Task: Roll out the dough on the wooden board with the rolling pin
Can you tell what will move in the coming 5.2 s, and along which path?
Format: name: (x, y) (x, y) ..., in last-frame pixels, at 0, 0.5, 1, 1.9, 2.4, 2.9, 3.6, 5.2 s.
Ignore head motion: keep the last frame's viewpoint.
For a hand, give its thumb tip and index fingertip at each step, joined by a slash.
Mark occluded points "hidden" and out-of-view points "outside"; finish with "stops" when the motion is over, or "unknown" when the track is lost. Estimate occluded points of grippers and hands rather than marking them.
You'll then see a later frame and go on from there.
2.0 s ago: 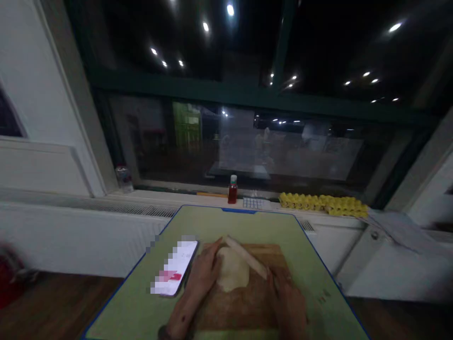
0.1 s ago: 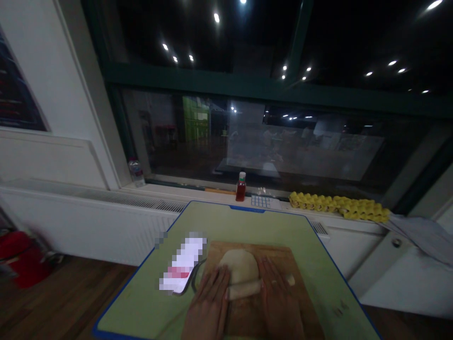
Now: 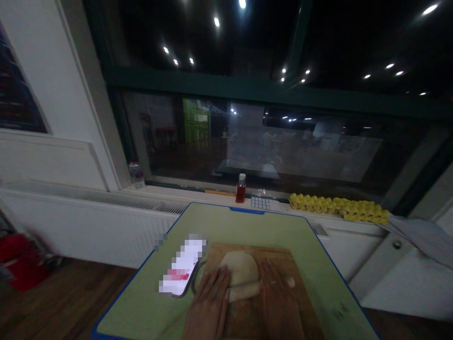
wooden rolling pin: (249, 290) (250, 289) (245, 271) (250, 286) (249, 295) (273, 251) (286, 250) (280, 252)
left hand: (225, 295)/(232, 272) (224, 296)/(233, 274) (222, 260)/(226, 247) (228, 280)/(232, 260) (216, 300)/(218, 273) (216, 288)/(212, 261) (249, 298)/(237, 259) (264, 307)/(256, 282)
right hand: (261, 284)/(256, 264) (263, 286)/(258, 266) (255, 255)/(248, 243) (258, 275)/(254, 257) (270, 306)/(266, 280) (291, 277)/(284, 264) (290, 272)/(289, 259) (286, 273)/(284, 260)

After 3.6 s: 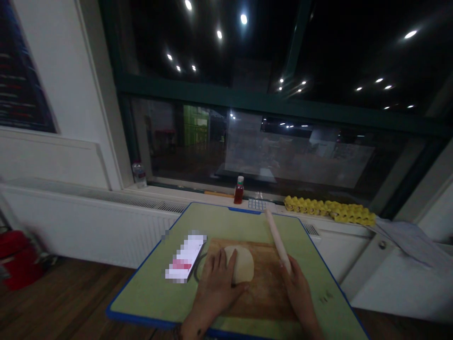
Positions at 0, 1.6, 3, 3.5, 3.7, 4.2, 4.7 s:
wooden rolling pin: (280, 246) (274, 247) (256, 259) (254, 272) (252, 269) (248, 275) (249, 269)
left hand: (246, 287)/(235, 253) (259, 295)/(252, 274) (235, 287)/(234, 285) (234, 258)/(233, 247) (233, 253)/(233, 245) (235, 254)/(238, 243) (238, 244)/(239, 230)
right hand: (282, 264)/(282, 254) (279, 265)/(278, 255) (270, 277)/(267, 262) (265, 278)/(263, 263) (270, 268)/(262, 257) (258, 274)/(255, 262) (260, 260)/(257, 250)

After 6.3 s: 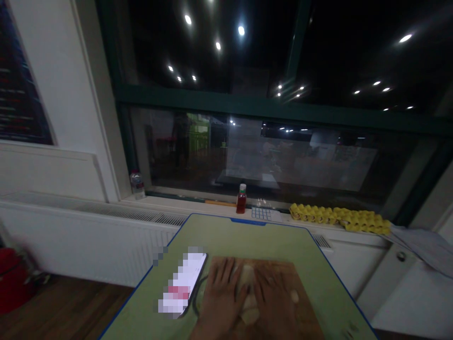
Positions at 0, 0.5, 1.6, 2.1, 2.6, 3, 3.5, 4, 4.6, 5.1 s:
wooden rolling pin: (251, 301) (251, 308) (274, 271) (282, 268) (283, 269) (282, 271) (282, 271) stops
flat round dough: (248, 294) (247, 292) (249, 293) (250, 291) (248, 284) (248, 287) (248, 291) (248, 295) stops
left hand: (246, 287)/(242, 266) (245, 299)/(246, 274) (231, 304)/(235, 275) (256, 317)/(246, 279) (257, 310)/(266, 298) (239, 316)/(259, 300) unknown
right hand: (258, 284)/(252, 272) (259, 289)/(254, 275) (291, 296)/(289, 289) (296, 294)/(294, 289) (297, 297)/(294, 288) (298, 297)/(294, 291) (297, 298)/(295, 290) stops

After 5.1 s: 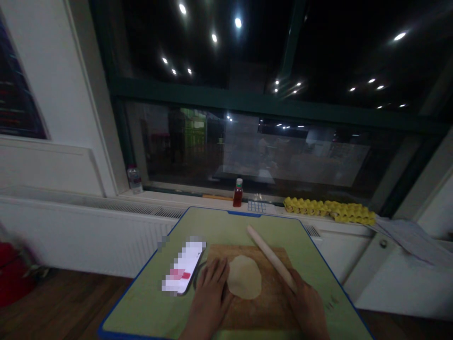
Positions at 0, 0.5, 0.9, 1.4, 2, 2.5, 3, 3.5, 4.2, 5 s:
wooden rolling pin: (272, 258) (273, 258) (272, 258) (272, 259) (272, 260) (272, 259) (272, 260) (271, 261) (259, 277) (258, 276)
left hand: (227, 290)/(231, 266) (223, 293)/(226, 268) (228, 288)/(226, 274) (221, 283)/(229, 266) (232, 279)/(232, 265) (232, 279)/(232, 267) (228, 284)/(233, 274) stops
right hand: (288, 281)/(286, 273) (287, 281)/(285, 274) (288, 281)/(286, 273) (286, 281)/(285, 272) (287, 281)/(285, 273) (286, 282)/(285, 272) (287, 283)/(285, 274) (285, 282)/(284, 276) (289, 289)/(278, 282) (293, 292)/(278, 281)

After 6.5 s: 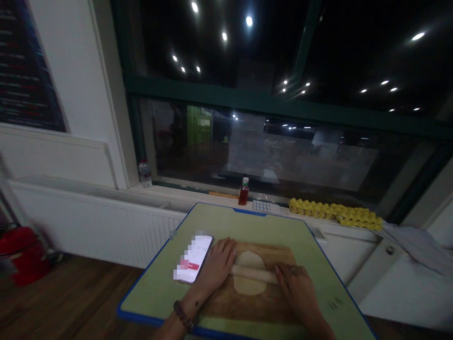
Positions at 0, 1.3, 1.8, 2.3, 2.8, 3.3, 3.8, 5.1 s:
wooden rolling pin: (258, 275) (250, 259) (241, 255) (240, 253) (244, 254) (244, 251) (253, 249) (265, 229)
flat round dough: (250, 273) (251, 273) (248, 276) (248, 275) (250, 278) (249, 273) (248, 272) (251, 260)
left hand: (232, 253)/(235, 245) (234, 259)/(240, 243) (228, 248)/(234, 233) (228, 245)/(232, 231) (234, 250)/(240, 237) (235, 248)/(237, 236) (249, 269)/(249, 243) (248, 264)/(254, 266)
right hand: (278, 270)/(274, 268) (264, 238)/(259, 231) (239, 230)/(241, 225) (240, 230)/(242, 224) (243, 235)/(240, 234) (248, 235)/(244, 232) (259, 252)/(263, 247) (274, 238)/(275, 240)

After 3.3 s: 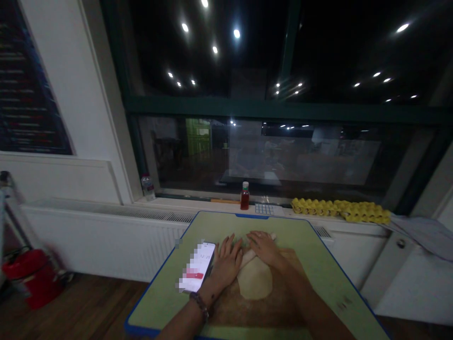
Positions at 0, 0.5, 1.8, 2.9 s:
wooden rolling pin: (248, 256) (258, 253) (268, 232) (260, 253)
flat round dough: (255, 278) (254, 277) (256, 264) (256, 277)
left hand: (239, 253)/(241, 241) (254, 274)/(252, 247) (252, 269)/(259, 271) (245, 236)/(246, 226)
right hand: (251, 239)/(248, 236) (263, 256)/(268, 251) (278, 240)/(278, 242) (266, 257)/(270, 254)

